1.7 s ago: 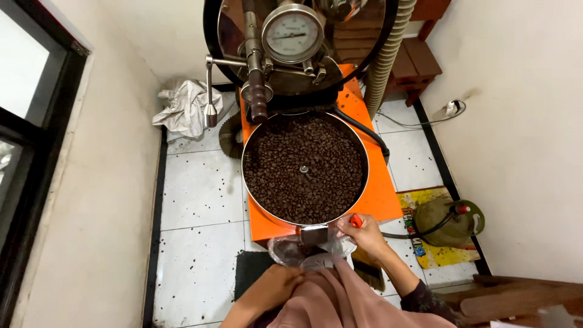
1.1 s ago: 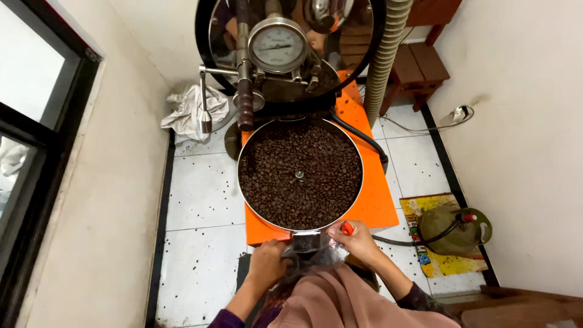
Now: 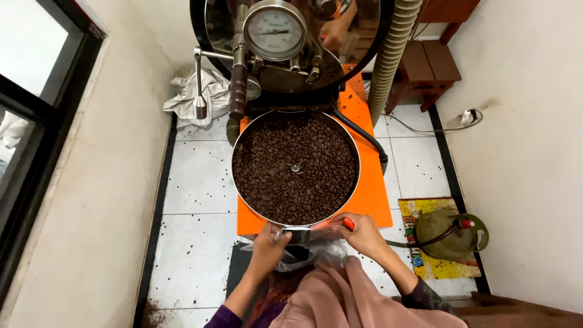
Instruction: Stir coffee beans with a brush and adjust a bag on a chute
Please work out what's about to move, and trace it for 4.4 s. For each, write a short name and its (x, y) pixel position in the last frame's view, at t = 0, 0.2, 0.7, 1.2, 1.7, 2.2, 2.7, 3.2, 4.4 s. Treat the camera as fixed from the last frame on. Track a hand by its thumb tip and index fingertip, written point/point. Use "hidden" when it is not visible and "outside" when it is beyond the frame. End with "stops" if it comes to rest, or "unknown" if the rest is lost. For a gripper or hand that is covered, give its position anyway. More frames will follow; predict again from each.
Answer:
yellow brush with red handle tip: (350, 225) (354, 228) (407, 280) (347, 163) (301, 123) (336, 139) (338, 173) (311, 181) (331, 136)
clear plastic bag: (314, 251) (314, 253) (316, 251) (323, 247) stops
left hand: (288, 234)/(279, 236) (287, 234)/(280, 234) (290, 235)/(283, 228) (295, 232)/(285, 232) (296, 234)/(285, 233) (293, 235)/(284, 233) (292, 234)/(286, 225) (292, 235)/(282, 235) (293, 236)/(282, 236)
right hand: (332, 226)/(331, 226) (335, 231)/(334, 223) (346, 278)/(349, 276) (349, 171)/(345, 151) (300, 137)/(306, 132) (327, 129)/(333, 136) (343, 157)/(340, 160) (314, 161)/(314, 165) (324, 131)/(329, 135)

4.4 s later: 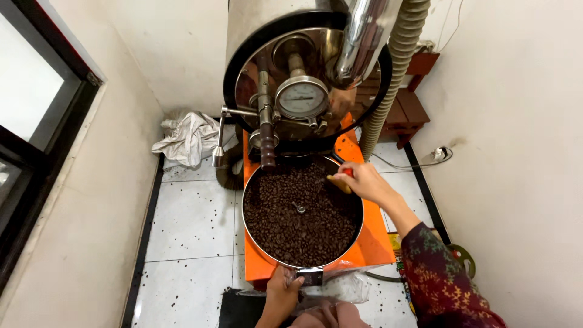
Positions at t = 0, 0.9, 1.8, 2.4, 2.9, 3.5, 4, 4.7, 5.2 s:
yellow brush with red handle tip: (340, 181) (338, 224) (322, 192) (340, 183) (350, 210) (324, 222) (314, 226) (322, 237) (324, 200)
right hand: (334, 177)/(337, 180) (335, 204)/(335, 207) (332, 190)/(327, 190) (325, 177)/(332, 180) (347, 187)/(349, 194) (330, 198)/(330, 200) (321, 202)/(322, 205) (324, 218)/(324, 222) (334, 202)/(330, 200)

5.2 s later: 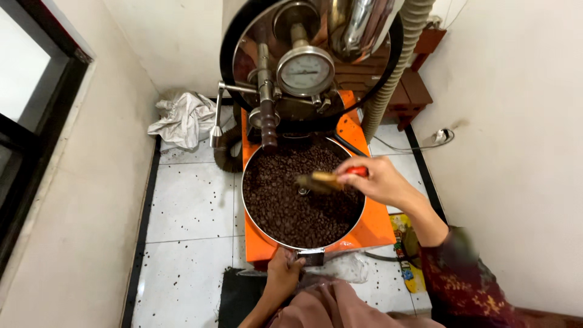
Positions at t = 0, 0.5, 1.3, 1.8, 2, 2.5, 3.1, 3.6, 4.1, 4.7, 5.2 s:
yellow brush with red handle tip: (328, 179) (344, 171) (317, 203) (307, 208) (321, 215) (349, 194) (355, 246) (361, 241) (363, 241) (374, 243) (435, 203)
right hand: (338, 182)/(334, 179) (335, 162)/(341, 166) (325, 180)/(324, 185) (318, 185)/(318, 190) (324, 193)/(325, 197) (372, 175)/(368, 183) (342, 253)/(347, 246) (348, 240)/(350, 243) (352, 241)/(351, 243) (369, 247)/(360, 237) (431, 220)/(425, 197)

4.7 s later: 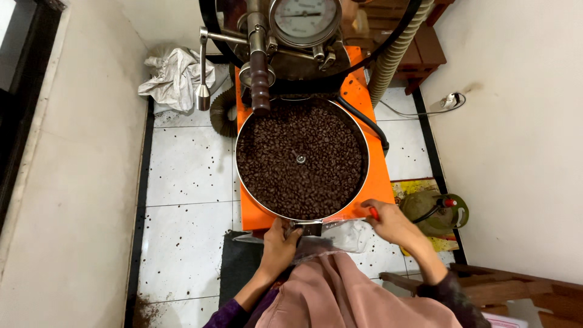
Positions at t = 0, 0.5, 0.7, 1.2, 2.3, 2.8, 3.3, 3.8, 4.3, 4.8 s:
yellow brush with red handle tip: (374, 214) (446, 175) (410, 170) (324, 177) (318, 167) (359, 172) (292, 178) (293, 187) (316, 179) (340, 165)
right hand: (369, 218)/(360, 208) (440, 194)/(436, 168) (433, 193)/(426, 168) (330, 159)/(329, 158) (333, 155)/(330, 153) (364, 153)/(362, 150) (305, 161)/(306, 160) (306, 170)/(307, 169) (336, 171)/(335, 167) (348, 164)/(349, 165)

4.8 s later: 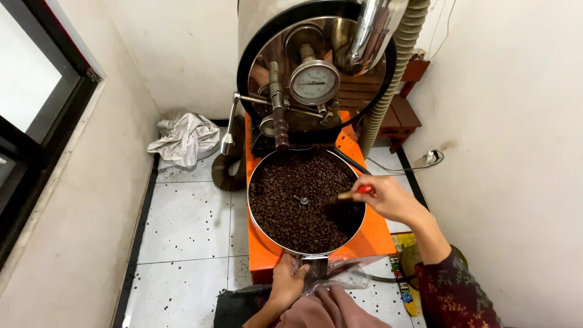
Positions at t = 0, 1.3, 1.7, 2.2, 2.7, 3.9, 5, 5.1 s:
yellow brush with red handle tip: (346, 197) (325, 226) (320, 228) (324, 182) (342, 212) (304, 219) (344, 175) (349, 188)
right hand: (353, 195)/(354, 196) (323, 205)/(323, 205) (321, 209)/(322, 208) (338, 184)/(337, 179) (335, 207)/(339, 208) (311, 201)/(312, 200) (338, 169)/(344, 171) (342, 169)/(349, 175)

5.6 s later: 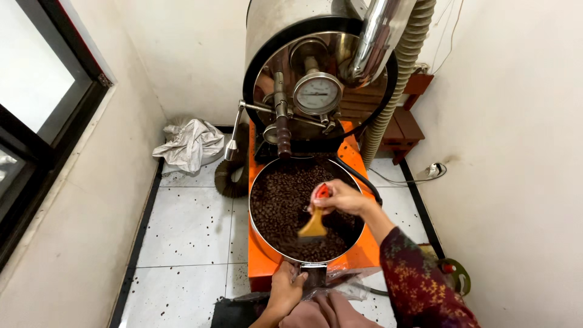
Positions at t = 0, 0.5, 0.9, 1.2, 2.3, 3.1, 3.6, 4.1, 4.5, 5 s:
yellow brush with red handle tip: (314, 223) (304, 227) (321, 231) (300, 231) (337, 201) (301, 228) (305, 233) (304, 233) (311, 217) (354, 199)
right hand: (317, 207)/(315, 205) (311, 208)/(311, 206) (316, 209)/(318, 210) (303, 207)/(305, 209) (330, 192)/(334, 192) (306, 201)/(309, 203) (307, 208)/(309, 209) (304, 211)/(307, 212) (322, 201)/(322, 201) (354, 179)/(361, 180)

